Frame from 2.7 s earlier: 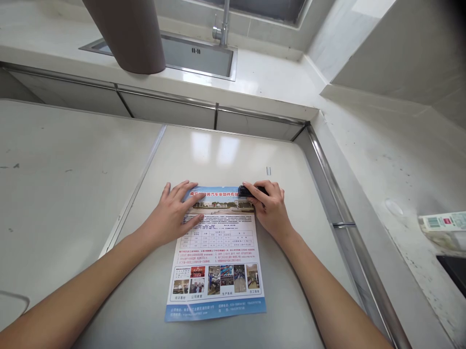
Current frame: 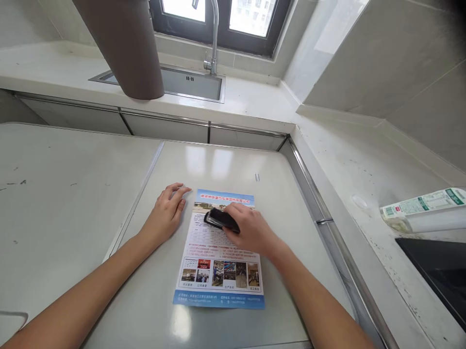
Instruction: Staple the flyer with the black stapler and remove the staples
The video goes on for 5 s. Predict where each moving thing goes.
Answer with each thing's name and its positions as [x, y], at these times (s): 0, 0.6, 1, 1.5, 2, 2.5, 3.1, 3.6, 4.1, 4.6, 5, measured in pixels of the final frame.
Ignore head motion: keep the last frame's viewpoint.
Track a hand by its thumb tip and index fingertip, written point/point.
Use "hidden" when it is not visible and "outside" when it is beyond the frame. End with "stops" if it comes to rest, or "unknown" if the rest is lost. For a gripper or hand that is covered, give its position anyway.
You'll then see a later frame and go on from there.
black stapler: [222, 220] [257, 216] [260, 215] [263, 218] [262, 218] [182, 208] [170, 209] [170, 209] [167, 208] [221, 208] [222, 207]
blue and white printed flyer: [222, 244] [260, 239] [262, 239] [263, 238] [262, 238] [182, 234] [171, 234] [171, 234] [169, 236] [221, 232] [224, 233]
left hand: [184, 199]/[191, 191] [184, 201]/[190, 194] [184, 200]/[190, 196] [183, 200]/[190, 199] [146, 181]/[150, 179] [126, 184]/[132, 175] [127, 184]/[132, 175] [127, 185]/[132, 175] [127, 184]/[131, 175] [129, 185]/[134, 176] [193, 220]/[198, 199]
right hand: [229, 227]/[225, 219] [265, 226]/[262, 223] [261, 227]/[261, 220] [263, 188]/[264, 190] [253, 191]/[253, 177] [181, 184]/[183, 171] [258, 174]/[270, 187] [268, 180]/[280, 194] [168, 221]/[165, 209] [223, 220]/[222, 214] [228, 214]/[225, 206]

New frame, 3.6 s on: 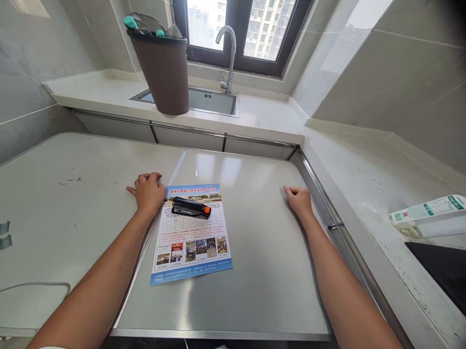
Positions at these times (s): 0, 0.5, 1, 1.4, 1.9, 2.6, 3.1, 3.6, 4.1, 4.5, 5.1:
black stapler: [191, 207] [189, 207] [237, 210] [238, 209] [236, 210] [238, 210] [237, 209] [239, 210] [244, 205] [240, 211] [244, 209]
blue and white printed flyer: [191, 231] [191, 231] [237, 230] stops
left hand: [158, 185]/[161, 177] [158, 184]/[161, 177] [160, 185]/[163, 177] [215, 217]/[218, 200] [219, 218]/[221, 206] [222, 216]/[224, 209] [223, 217]/[223, 209] [212, 189]/[223, 191] [209, 191]/[209, 187] [217, 199]/[220, 189] [230, 222]/[238, 217]
right hand: [281, 185]/[292, 198] [193, 216]/[191, 206] [240, 219]/[239, 213] [245, 213]/[242, 206] [249, 210]/[249, 206] [258, 202]/[260, 217] [242, 213]/[242, 201] [243, 224]/[231, 220] [253, 211]/[247, 204] [246, 214]/[243, 207] [240, 223]/[235, 220]

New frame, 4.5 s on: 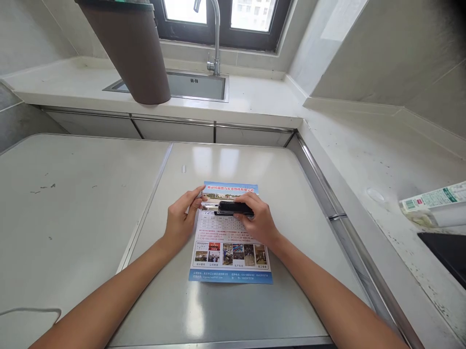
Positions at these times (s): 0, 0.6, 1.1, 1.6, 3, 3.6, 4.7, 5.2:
strip of staples: [184, 169] [184, 169] [184, 169] [184, 169] [183, 184] [193, 193] [205, 201] hidden
strip of staples: hidden hidden [277, 182] [268, 176] stops
left hand: [202, 198]/[206, 187] [217, 224]/[225, 218] [198, 196]/[201, 194] [184, 189]/[184, 182] [183, 187]/[187, 184] [197, 194]/[200, 189] [203, 202]/[206, 201] [205, 201]/[212, 197]
right hand: [237, 211]/[234, 204] [228, 225]/[221, 222] [280, 184]/[277, 185] [273, 187]/[269, 178] [272, 189]/[266, 186] [271, 188]/[265, 184] [238, 211]/[231, 199] [238, 211]/[232, 200]

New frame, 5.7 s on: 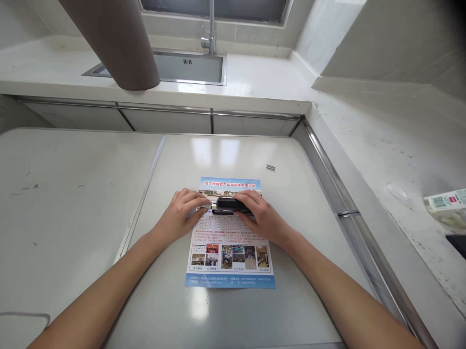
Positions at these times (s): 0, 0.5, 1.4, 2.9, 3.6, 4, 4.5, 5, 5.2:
black stapler: [232, 205] [232, 204] [228, 221] [265, 186] [255, 192] stops
blue and white printed flyer: [230, 229] [230, 229] [230, 229] [223, 251] stops
left hand: [205, 208]/[211, 205] [206, 209]/[211, 206] [213, 224]/[214, 219] [210, 216]/[217, 207] stops
right hand: [238, 212]/[231, 200] [238, 212]/[230, 200] [235, 223]/[230, 214] [261, 190]/[260, 181] [258, 194]/[246, 184] stops

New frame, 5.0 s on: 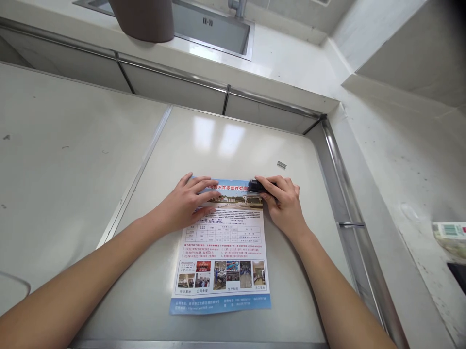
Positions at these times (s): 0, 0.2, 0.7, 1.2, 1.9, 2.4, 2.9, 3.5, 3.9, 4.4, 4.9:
black stapler: [260, 186] [260, 186] [260, 186] [259, 188] [263, 186] [286, 182] [245, 195] [279, 199] [291, 207] stops
blue and white printed flyer: [224, 241] [223, 241] [223, 242] [223, 242] [221, 241] [221, 239] [221, 238] [270, 222] [282, 230] stops
left hand: [214, 207]/[222, 198] [214, 207]/[222, 197] [214, 207]/[222, 198] [214, 207]/[222, 197] [213, 206]/[221, 197] [213, 204]/[221, 195] [203, 183]/[209, 168] [196, 177]/[198, 174] [194, 177]/[196, 169] [192, 177]/[190, 163] [190, 175]/[190, 163]
right hand: [266, 191]/[255, 178] [266, 191]/[255, 178] [266, 191]/[254, 179] [266, 192]/[253, 180] [272, 195]/[259, 180] [295, 193]/[290, 185] [256, 207]/[252, 195] [282, 210]/[276, 202] [298, 203]/[296, 203] [313, 180]/[316, 193] [291, 179]/[292, 178]

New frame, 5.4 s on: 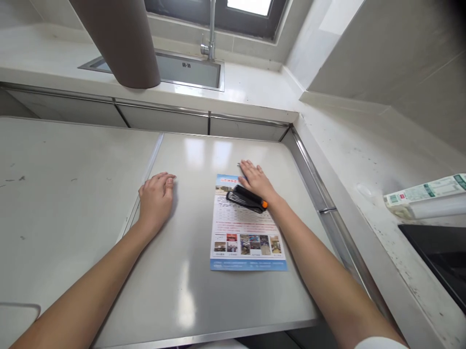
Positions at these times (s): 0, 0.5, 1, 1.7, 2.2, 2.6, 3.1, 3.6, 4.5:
black stapler: [247, 199] [179, 194] [179, 194] [179, 194] [183, 195] [229, 197] [227, 200] [226, 202] [225, 204]
blue and white printed flyer: [245, 220] [177, 220] [177, 220] [177, 220] [182, 222] [227, 221] stops
strip of staples: [223, 164] [182, 160] stops
left hand: [170, 179]/[177, 179] [146, 172]/[155, 176] [148, 173]/[157, 177] [150, 173]/[158, 178] [144, 170]/[154, 177] [203, 203]/[209, 196] [209, 209]/[213, 199] [207, 209]/[210, 202] [208, 206]/[208, 199]
right hand: [239, 178]/[237, 164] [186, 163]/[186, 159] [275, 176]/[276, 186] [257, 178]/[261, 188] [191, 201]/[192, 196] [234, 205]/[236, 199] [234, 206]/[233, 196] [237, 204]/[244, 203] [234, 205]/[229, 197]

